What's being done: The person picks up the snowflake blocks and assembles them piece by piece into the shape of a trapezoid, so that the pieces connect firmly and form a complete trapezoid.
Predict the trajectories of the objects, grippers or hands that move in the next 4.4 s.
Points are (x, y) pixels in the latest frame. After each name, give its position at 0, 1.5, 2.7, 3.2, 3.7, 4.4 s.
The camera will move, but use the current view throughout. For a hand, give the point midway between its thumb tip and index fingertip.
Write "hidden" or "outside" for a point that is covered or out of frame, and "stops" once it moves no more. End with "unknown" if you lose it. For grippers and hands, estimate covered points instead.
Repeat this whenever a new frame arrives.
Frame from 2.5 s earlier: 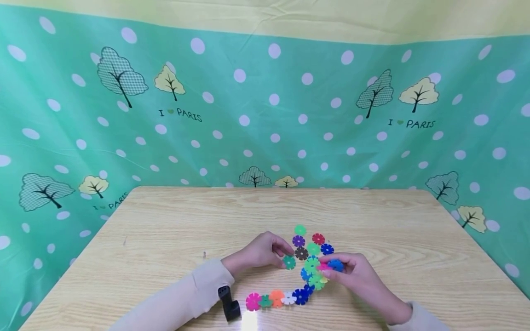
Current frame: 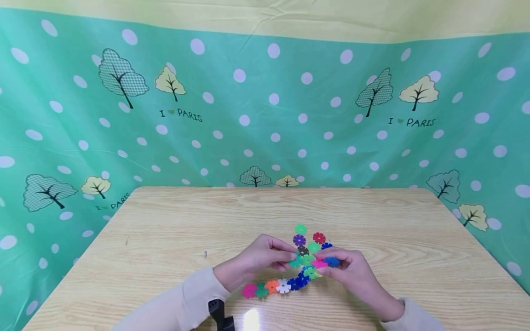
multicolored snowflake block chain: (303, 279) (301, 277) (325, 294) stops
dark green snowflake block: (296, 261) (300, 264) (319, 268) stops
light blue snowflake block: (306, 272) (306, 272) (306, 272) (309, 273) (308, 276) (311, 286)
left hand: (294, 258) (296, 261) (303, 274) (305, 276) (305, 278) (310, 288)
right hand: (313, 264) (306, 264) (331, 269) stops

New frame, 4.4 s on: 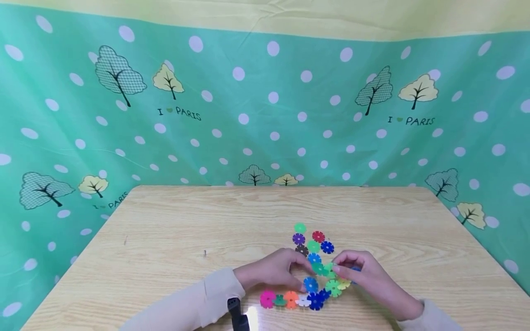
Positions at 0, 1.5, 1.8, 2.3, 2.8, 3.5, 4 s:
dark green snowflake block: (319, 268) (318, 264) (317, 263) (319, 265) (319, 266) (321, 271) (326, 277)
light blue snowflake block: (311, 285) (301, 259) (303, 260) (306, 261) (308, 263) (311, 268) (315, 273)
left hand: (310, 287) (299, 259) (301, 261) (305, 263) (306, 265) (307, 268) (311, 273)
right hand: (330, 270) (329, 265) (328, 264) (322, 266) (319, 269) (320, 274) (319, 281)

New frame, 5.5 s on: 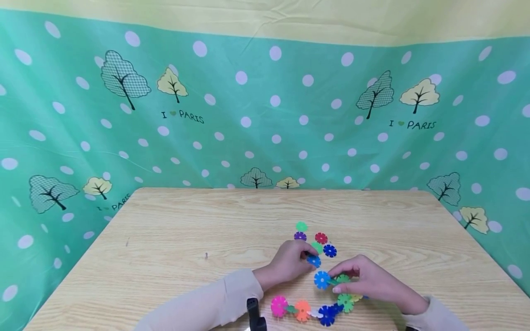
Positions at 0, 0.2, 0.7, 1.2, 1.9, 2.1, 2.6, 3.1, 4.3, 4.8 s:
multicolored snowflake block chain: hidden (336, 308) (336, 307) (333, 306) (332, 304) (331, 304) (333, 304) (333, 307) (343, 312) (347, 317)
dark green snowflake block: hidden (334, 281) (332, 275) (329, 272) (328, 271) (328, 270) (329, 271) (329, 270) (334, 274) (337, 280)
light blue snowflake block: hidden (321, 279) (320, 272) (317, 270) (317, 268) (316, 268) (317, 268) (316, 268) (322, 273) (324, 281)
light blue snowflake block: (314, 261) (312, 259) (301, 250) (298, 256) (303, 262) (304, 263) (305, 263) (304, 264) (309, 270) (312, 279)
left hand: (315, 264) (312, 262) (303, 257) (297, 260) (300, 267) (303, 267) (303, 267) (302, 269) (300, 266) (325, 253)

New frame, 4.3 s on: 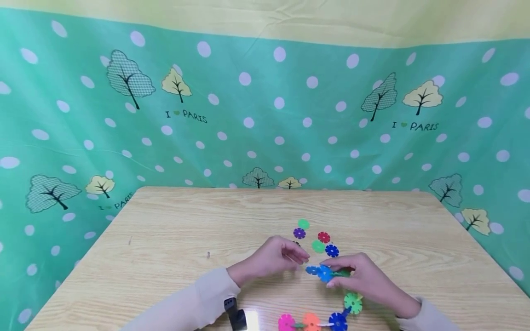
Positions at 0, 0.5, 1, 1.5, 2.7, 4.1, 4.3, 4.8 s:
light blue snowflake block: (325, 273) (327, 281) (327, 285) (327, 286) (326, 278) (323, 268) stops
light blue snowflake block: (312, 270) (315, 279) (314, 284) (313, 284) (313, 276) (312, 265) stops
dark blue snowflake block: (332, 251) (332, 251) (332, 250) (333, 249) (313, 244) (300, 261) stops
left hand: (303, 266) (328, 253) (335, 253) (334, 252) (312, 245) (299, 261) stops
right hand: (321, 276) (325, 283) (324, 287) (325, 288) (323, 281) (320, 272) (318, 272) (310, 271)

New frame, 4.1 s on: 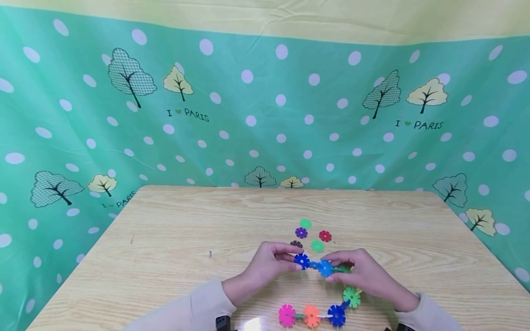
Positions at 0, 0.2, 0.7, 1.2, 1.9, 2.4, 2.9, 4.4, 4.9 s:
right hand: (322, 272) (320, 272) (312, 270) (311, 270) (312, 273) (312, 274) (311, 271) (313, 270) (320, 268)

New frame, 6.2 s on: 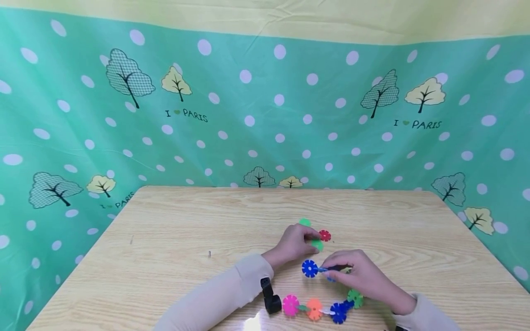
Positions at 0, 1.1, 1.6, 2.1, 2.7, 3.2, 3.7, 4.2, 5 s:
light green snowflake block: (317, 246) (297, 249) (292, 257) (293, 256) (296, 257) (297, 255) (301, 257) (305, 262) (303, 273)
left hand: (319, 247) (295, 250) (289, 260) (292, 260) (295, 261) (296, 259) (297, 260) (296, 245) (322, 234)
right hand: (320, 274) (315, 272) (313, 270) (313, 268) (312, 267) (311, 262) (307, 265) (312, 268) (310, 278)

